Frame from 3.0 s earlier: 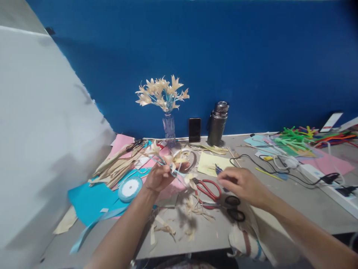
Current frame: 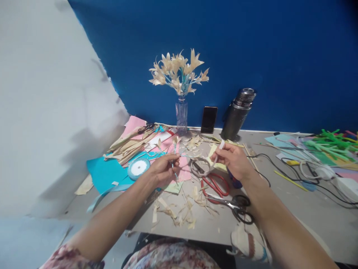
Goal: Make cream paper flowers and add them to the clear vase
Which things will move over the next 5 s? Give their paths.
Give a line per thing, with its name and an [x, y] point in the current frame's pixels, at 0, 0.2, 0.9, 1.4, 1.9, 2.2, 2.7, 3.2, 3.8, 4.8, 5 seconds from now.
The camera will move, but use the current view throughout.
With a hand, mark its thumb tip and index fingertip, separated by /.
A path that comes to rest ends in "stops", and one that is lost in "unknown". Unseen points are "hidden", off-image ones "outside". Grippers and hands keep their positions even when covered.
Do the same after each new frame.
cream paper flower sprig with blue stems: [179, 156] [181, 156] [185, 159] [193, 162] [200, 161] stops
strip of white tape: [219, 152] [218, 156] [215, 152] [221, 148] [220, 149] [207, 165] [199, 171] [201, 175] [203, 179] [197, 185] [203, 177]
left hand: [180, 157]/[177, 158] [183, 157]/[179, 158] [188, 161]/[185, 160] [191, 164]/[190, 163] [182, 159]/[179, 154] [192, 158]/[190, 163] [201, 165]/[199, 167] [203, 170]/[198, 175] [208, 175]/[201, 179] [204, 173]/[199, 171] [205, 175]/[200, 173]
right hand: [215, 151]/[215, 153] [215, 151]/[216, 153] [209, 155]/[211, 154] [216, 150]/[216, 151] [216, 150]/[215, 152] [207, 165]/[206, 168] [201, 174]/[196, 174] [205, 171]/[203, 177] [205, 177]/[206, 183] [206, 172]/[206, 179] [204, 174]/[205, 180]

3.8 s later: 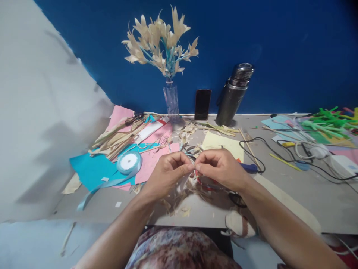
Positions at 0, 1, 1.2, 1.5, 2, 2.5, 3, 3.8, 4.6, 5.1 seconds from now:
strip of white tape: [194, 170] [187, 177] [193, 168] [194, 169] [195, 175] [196, 176] [192, 179] [196, 174] [194, 181] [190, 171]
left hand: [199, 166]/[192, 171] [193, 164]/[189, 162] [195, 166]/[190, 164] [196, 166]/[190, 165] [199, 172]/[190, 170] [200, 171]/[190, 171] [199, 166]/[193, 166] [193, 167]/[196, 169] [189, 166]/[189, 176] [181, 159]/[184, 168]

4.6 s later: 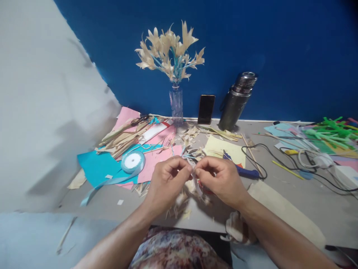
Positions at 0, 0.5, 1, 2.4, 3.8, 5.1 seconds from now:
strip of white tape: [196, 182] [193, 171] [192, 178] [192, 171] [191, 176] [182, 193]
left hand: [192, 167]/[192, 177] [185, 160]/[187, 169] [193, 161]/[192, 169] [190, 165]/[190, 173] [187, 171]/[183, 181] [153, 170]/[161, 175]
right hand: [197, 172]/[196, 177] [196, 168]/[197, 173] [194, 171]/[194, 176] [192, 164]/[192, 168] [197, 163]/[196, 169] [200, 157]/[204, 163]

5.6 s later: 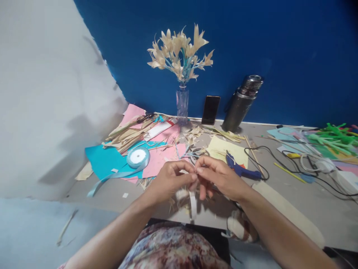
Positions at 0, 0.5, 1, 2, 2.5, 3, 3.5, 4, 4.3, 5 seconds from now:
cream paper flower sprig with blue stems: [185, 155] [185, 155] [185, 155] [185, 155] [185, 155] [186, 154] [188, 152] [189, 153] [190, 149] [186, 146]
strip of white tape: [193, 199] [203, 189] [192, 176] [190, 193] [201, 188] [213, 193] [215, 188] [215, 187] [214, 185] [190, 163]
left hand: [198, 177]/[195, 180] [197, 181]/[193, 186] [192, 176]/[190, 180] [191, 171]/[188, 177] [189, 174]/[196, 179] [177, 157]/[179, 160] [184, 152]/[183, 154] [191, 154]/[180, 158] [192, 149]/[182, 153] [183, 147]/[174, 154]
right hand: [195, 168]/[197, 174] [200, 165]/[195, 158] [199, 169]/[199, 159] [189, 172]/[188, 167] [194, 178]/[190, 168] [210, 185]/[210, 183] [211, 182]/[210, 180] [211, 181]/[210, 179] [211, 177]/[209, 177] [186, 150]/[188, 152]

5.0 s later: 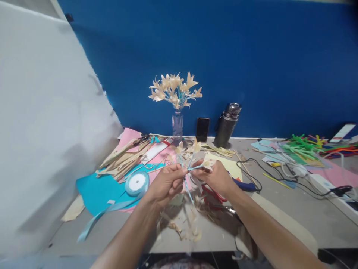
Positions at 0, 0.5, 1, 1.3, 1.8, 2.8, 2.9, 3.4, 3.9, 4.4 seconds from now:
cream paper flower sprig with blue stems: [190, 167] [192, 171] [192, 170] [192, 170] [192, 166] [182, 162] [181, 162] [177, 159] [172, 156] [170, 154]
strip of white tape: [196, 184] [197, 188] [195, 184] [195, 183] [200, 192] [189, 175] [186, 173] [182, 170] [179, 166] [178, 167]
left hand: [189, 170]/[181, 177] [193, 171]/[184, 180] [193, 171]/[188, 175] [193, 173]/[190, 173] [192, 169]/[188, 176] [182, 164]/[175, 172] [181, 164]/[174, 174] [178, 161]/[171, 169] [172, 159]/[167, 165] [169, 157]/[163, 165]
right hand: [191, 172]/[192, 173] [194, 176]/[195, 175] [193, 177]/[194, 179] [193, 179]/[194, 178] [194, 173]/[195, 178] [188, 175]/[187, 175] [188, 175]/[185, 174] [185, 172]/[181, 167] [188, 174]/[179, 160] [189, 174]/[184, 174]

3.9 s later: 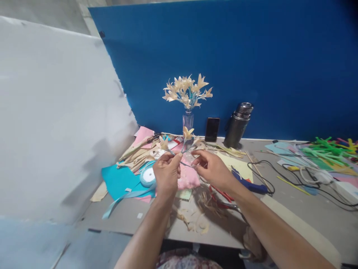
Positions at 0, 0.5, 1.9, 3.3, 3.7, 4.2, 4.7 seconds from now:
cream paper flower sprig with blue stems: [182, 151] [181, 149] [176, 141] [174, 144] [180, 144] [187, 147] [189, 150]
strip of white tape: [189, 161] [188, 161] [188, 174] [187, 208] [194, 166] [194, 158] [193, 162]
left hand: [182, 153]/[177, 158] [179, 151]/[174, 158] [176, 145]/[171, 150] [177, 147]/[169, 154] [183, 147]/[175, 154] [189, 149]/[182, 156] [191, 151]/[183, 159]
right hand: [197, 169]/[188, 155] [198, 168]/[193, 167] [191, 179]/[193, 179] [197, 198]/[198, 206] [203, 164]/[197, 162] [203, 161]/[198, 157] [201, 170]/[196, 165]

